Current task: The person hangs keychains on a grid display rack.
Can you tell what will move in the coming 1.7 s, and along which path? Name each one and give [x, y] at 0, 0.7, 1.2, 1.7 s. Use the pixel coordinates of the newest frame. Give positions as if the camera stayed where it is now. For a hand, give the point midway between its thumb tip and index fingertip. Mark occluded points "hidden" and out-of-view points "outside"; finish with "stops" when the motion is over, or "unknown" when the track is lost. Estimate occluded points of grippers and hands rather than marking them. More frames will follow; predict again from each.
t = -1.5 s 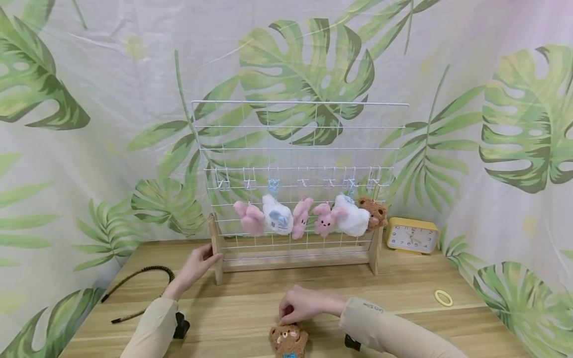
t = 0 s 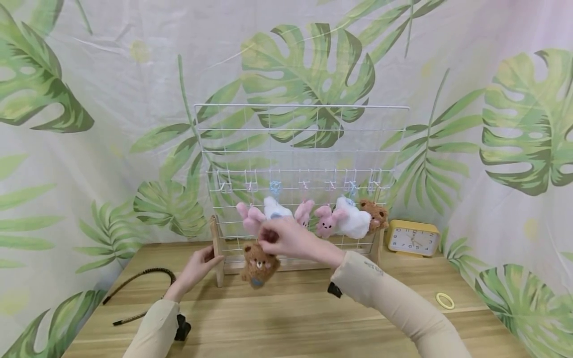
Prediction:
brown plush bear keychain: [259, 265] [225, 213] [224, 210] [225, 220]
right hand: [253, 242] [216, 193] stops

